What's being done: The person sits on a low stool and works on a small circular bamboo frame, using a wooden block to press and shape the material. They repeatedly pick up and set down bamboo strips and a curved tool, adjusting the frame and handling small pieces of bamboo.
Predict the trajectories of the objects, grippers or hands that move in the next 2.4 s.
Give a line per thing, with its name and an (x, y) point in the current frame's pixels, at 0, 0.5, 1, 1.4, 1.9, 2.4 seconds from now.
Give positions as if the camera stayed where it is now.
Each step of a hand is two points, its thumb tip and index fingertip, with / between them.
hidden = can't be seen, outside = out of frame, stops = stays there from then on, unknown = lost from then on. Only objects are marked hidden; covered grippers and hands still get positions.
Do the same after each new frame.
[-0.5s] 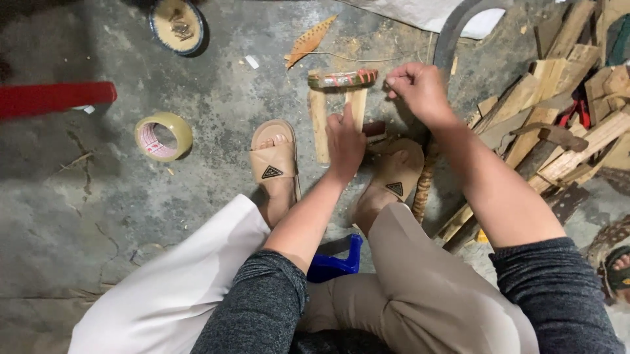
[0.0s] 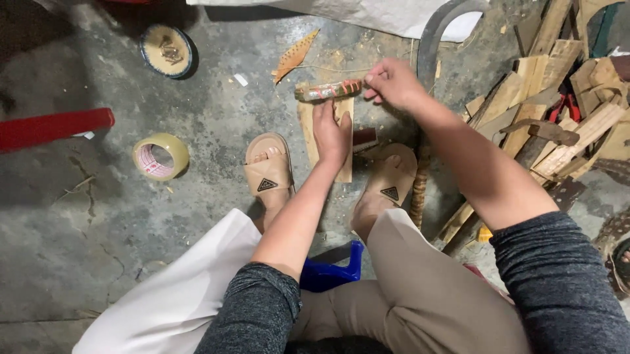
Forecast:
left hand: (345, 116)/(332, 100) (329, 110)/(329, 106) (341, 102)/(342, 88) (356, 108)/(357, 100) (341, 105)/(341, 111) (334, 97)/(333, 103)
right hand: (369, 79)/(371, 80) (372, 68)/(371, 71) (370, 81)/(372, 83) (356, 100)/(358, 100) (363, 96)/(373, 75) (358, 89)/(353, 74)

